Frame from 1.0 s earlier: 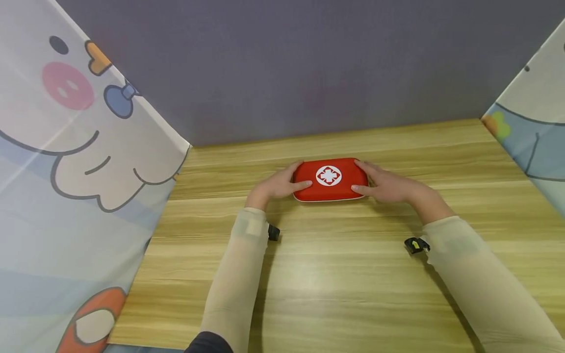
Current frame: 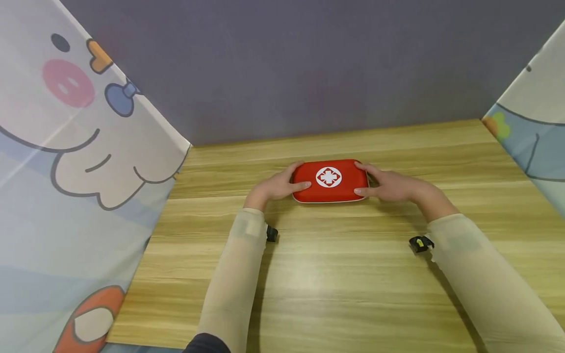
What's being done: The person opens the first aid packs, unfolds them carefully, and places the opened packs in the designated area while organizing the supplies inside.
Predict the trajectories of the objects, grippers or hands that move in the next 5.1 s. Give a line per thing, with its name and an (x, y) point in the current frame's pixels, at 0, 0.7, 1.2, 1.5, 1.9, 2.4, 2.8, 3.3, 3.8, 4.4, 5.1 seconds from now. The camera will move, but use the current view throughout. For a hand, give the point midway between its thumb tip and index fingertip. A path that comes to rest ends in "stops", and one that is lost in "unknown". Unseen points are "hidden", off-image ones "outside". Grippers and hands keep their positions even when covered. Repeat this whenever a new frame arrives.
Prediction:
red first aid case: (330, 181) (329, 186) (331, 191) stops
left hand: (308, 172) (307, 177) (308, 184) (310, 182) (299, 174) (297, 179) (295, 180) (292, 180) (290, 183) (280, 196) (283, 217)
right hand: (357, 177) (358, 183) (360, 187) (352, 186) (341, 191) (342, 191) (341, 191) (342, 191) (345, 193) (345, 193) (345, 188)

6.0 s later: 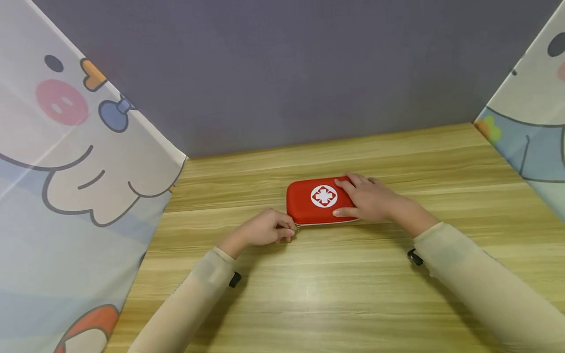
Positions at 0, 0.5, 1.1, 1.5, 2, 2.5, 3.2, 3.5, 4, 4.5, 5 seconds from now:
left hand: (292, 240) (309, 242) (326, 242) (330, 242) (331, 244) (339, 242) (315, 207) stops

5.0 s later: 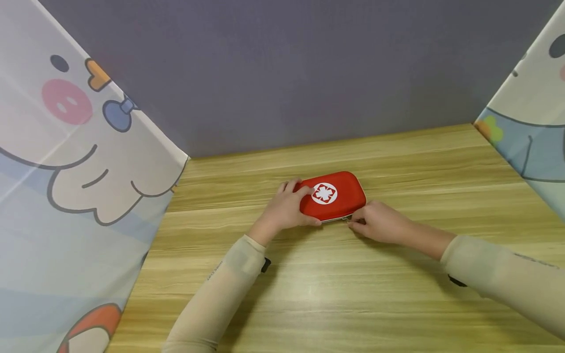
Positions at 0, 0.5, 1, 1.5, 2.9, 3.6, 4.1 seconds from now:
right hand: (354, 233) (364, 232) (370, 232) (374, 230) (384, 225) (384, 216) (382, 204)

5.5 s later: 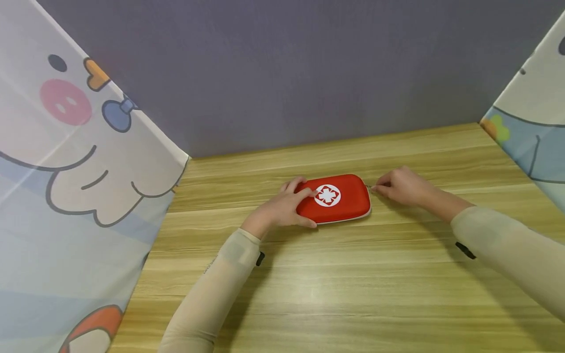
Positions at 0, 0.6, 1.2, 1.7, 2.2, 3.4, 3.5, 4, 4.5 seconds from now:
left hand: (317, 212) (318, 212) (317, 212) (318, 212) (318, 212) (308, 207) (305, 202) (294, 201) (299, 194)
right hand: (378, 193) (377, 190) (378, 190) (377, 190) (370, 181) (358, 187) (354, 190) (338, 198) (337, 191)

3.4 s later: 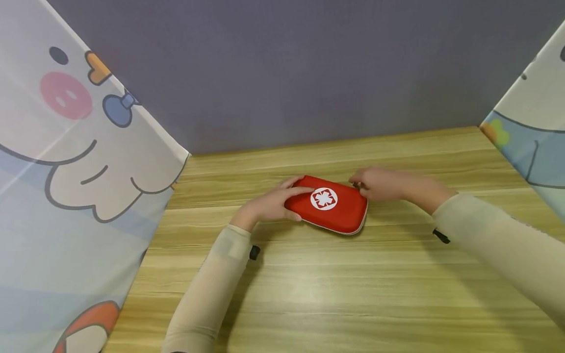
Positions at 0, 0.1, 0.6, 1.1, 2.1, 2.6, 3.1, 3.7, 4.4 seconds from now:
red first aid case: (326, 204) (326, 204) (324, 205) (325, 204) (330, 201) (331, 201) (339, 201) (337, 199) (341, 202)
left hand: (308, 206) (305, 202) (294, 200) (299, 193) (305, 189) (305, 201) (304, 201) (291, 200) (293, 201)
right hand: (358, 188) (354, 191) (338, 198) (337, 191) (320, 187) (329, 183) (367, 174) (390, 181) (392, 198)

